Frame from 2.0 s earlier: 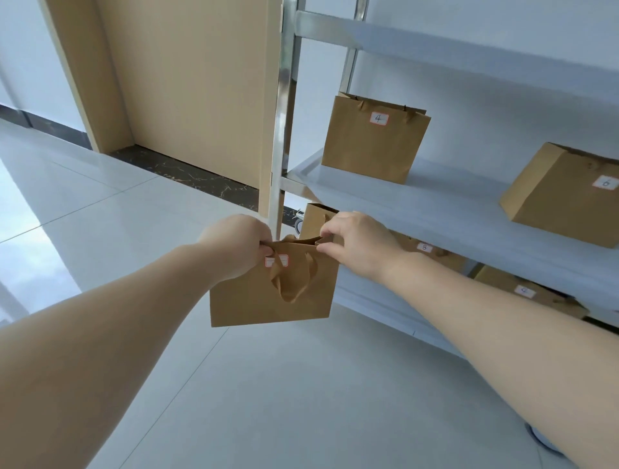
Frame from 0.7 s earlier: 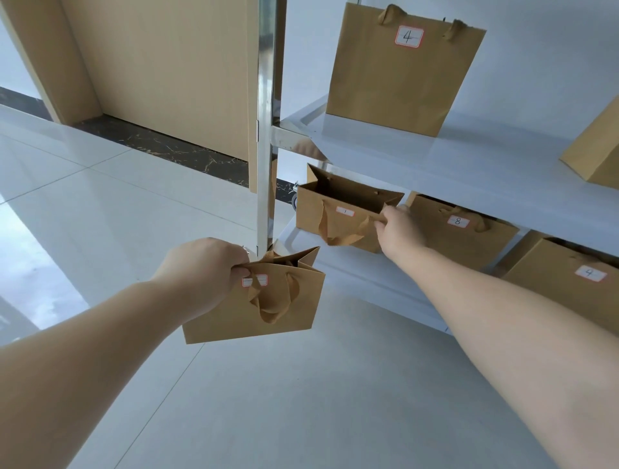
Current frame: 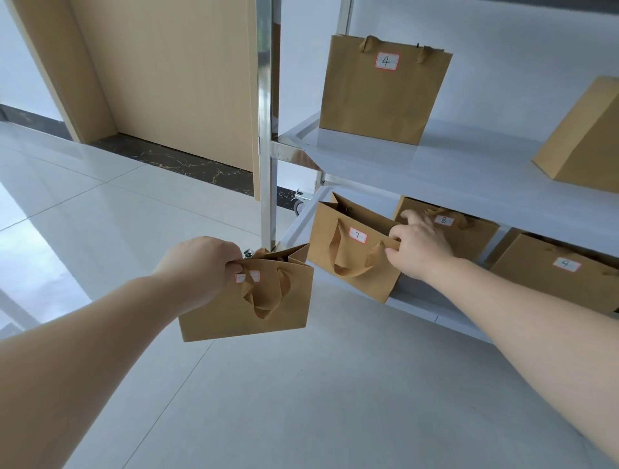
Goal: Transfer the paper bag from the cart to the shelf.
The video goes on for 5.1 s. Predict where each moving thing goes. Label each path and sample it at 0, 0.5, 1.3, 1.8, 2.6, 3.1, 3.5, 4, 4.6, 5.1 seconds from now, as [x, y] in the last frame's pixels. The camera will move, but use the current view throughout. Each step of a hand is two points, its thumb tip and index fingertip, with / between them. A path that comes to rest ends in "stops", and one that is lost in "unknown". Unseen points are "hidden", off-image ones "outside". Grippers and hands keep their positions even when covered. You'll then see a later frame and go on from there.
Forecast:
brown paper bag labeled 5: [249, 299] [240, 303] outside hidden hidden hidden hidden hidden hidden hidden
brown paper bag labeled 7: [354, 251] [353, 256] [157, 165] hidden hidden hidden hidden hidden hidden hidden
left hand: [235, 254]/[235, 263] [225, 261]/[226, 269] outside unknown
right hand: [387, 248]/[390, 242] [377, 240]/[379, 244] [196, 122]/[186, 135] unknown

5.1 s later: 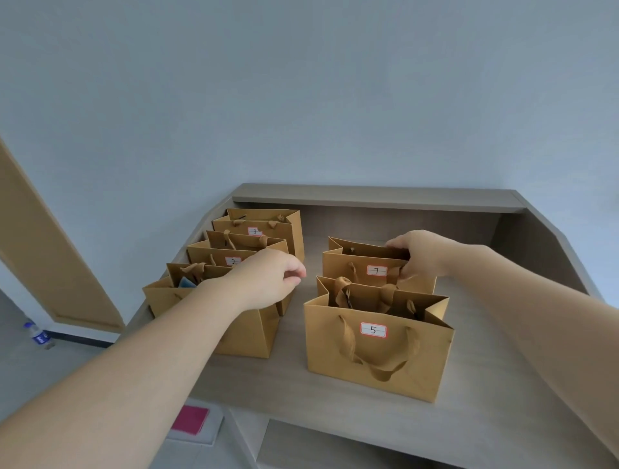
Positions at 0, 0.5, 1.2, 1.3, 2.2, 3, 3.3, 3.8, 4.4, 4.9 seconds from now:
left hand: [299, 272]/[310, 269] [321, 249]/[331, 243] [432, 235]/[440, 216] [457, 248]/[471, 227] unknown
right hand: [394, 279]/[381, 257] [414, 241]/[413, 222] [550, 260]/[579, 240] [593, 296]/outside unknown

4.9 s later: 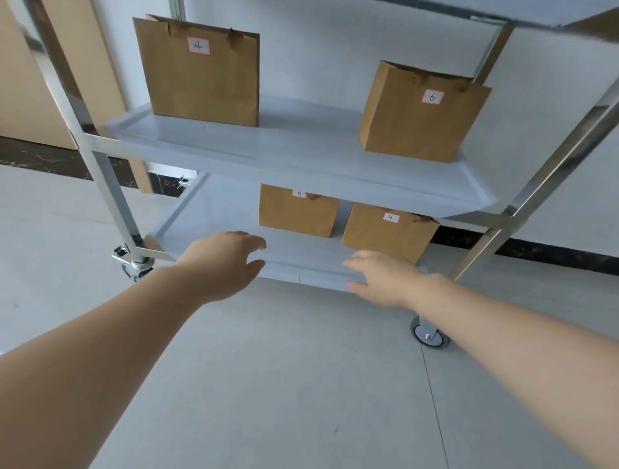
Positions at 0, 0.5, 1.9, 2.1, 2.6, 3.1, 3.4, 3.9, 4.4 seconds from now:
brown paper bag labeled 9: [389, 233] [389, 233] [305, 270] [299, 274] [293, 278] [223, 302] [224, 302] [217, 312] [128, 327]
brown paper bag labeled 8: [298, 211] [298, 211] [298, 211] [298, 211] [298, 211] [298, 211] [289, 209] [283, 226] [190, 238]
left hand: [264, 251]/[269, 235] [273, 263]/[274, 243] [285, 270]/[270, 224] [282, 267]/[269, 250] [271, 244]/[267, 250] [195, 277]/[190, 281] [193, 280]/[190, 283] [185, 288]/[185, 289] [79, 300]/[77, 306]
right hand: [346, 279]/[343, 259] [374, 244]/[380, 211] [307, 267]/[309, 269] [304, 262]/[309, 267] [300, 246]/[307, 248] [315, 226]/[319, 198] [320, 215]/[322, 186] [311, 228]/[314, 230] [230, 216]/[232, 224]

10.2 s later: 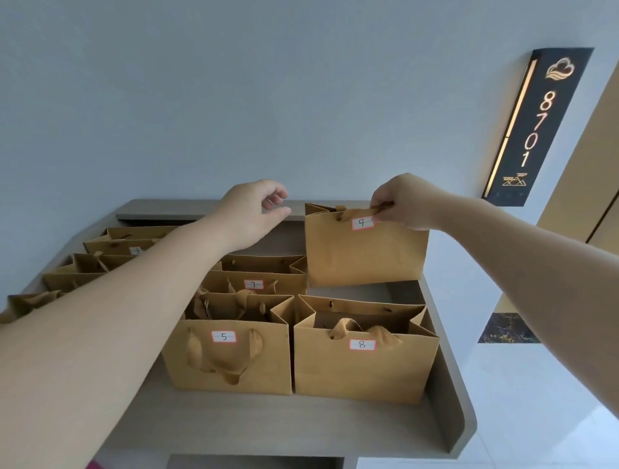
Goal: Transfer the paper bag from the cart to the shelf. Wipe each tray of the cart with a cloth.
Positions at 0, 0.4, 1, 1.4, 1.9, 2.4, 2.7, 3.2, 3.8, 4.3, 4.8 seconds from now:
brown paper bag labeled 9: [366, 246] [365, 268] [359, 284] [350, 274] stops
left hand: [287, 205]/[288, 192] [282, 216]/[284, 206] [266, 238]/[269, 227] [252, 245]/[253, 230] [119, 302]/[121, 273] outside outside outside outside outside [18, 437]/[31, 430]
right hand: [376, 214]/[374, 214] [372, 246]/[372, 247] [364, 276]/[359, 270] [348, 251]/[354, 233] [235, 283]/[243, 250] outside outside outside outside outside/[11, 416] [41, 454]/[60, 443]

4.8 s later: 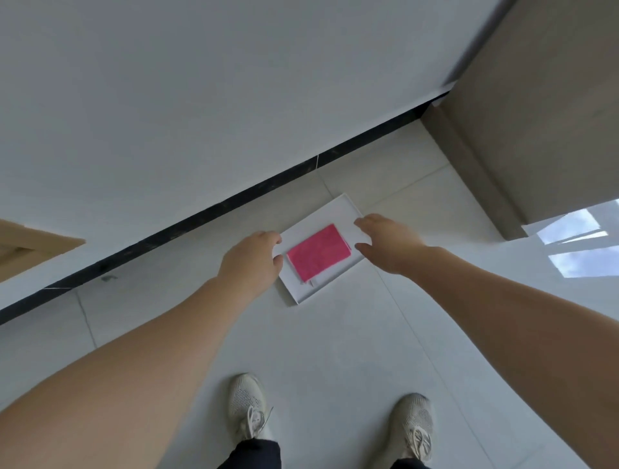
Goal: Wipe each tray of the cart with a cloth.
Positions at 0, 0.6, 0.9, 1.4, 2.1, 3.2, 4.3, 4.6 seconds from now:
pink cloth: [318, 252] [318, 252] [321, 252] [430, 158] hidden hidden hidden hidden
left hand: [279, 250]/[277, 235] [297, 253]/[293, 244] [300, 247]/[299, 246] [377, 119]/[378, 127] unknown
right hand: [358, 240]/[356, 217] [341, 239]/[325, 225] [344, 235]/[335, 234] [532, 143]/[507, 143] unknown

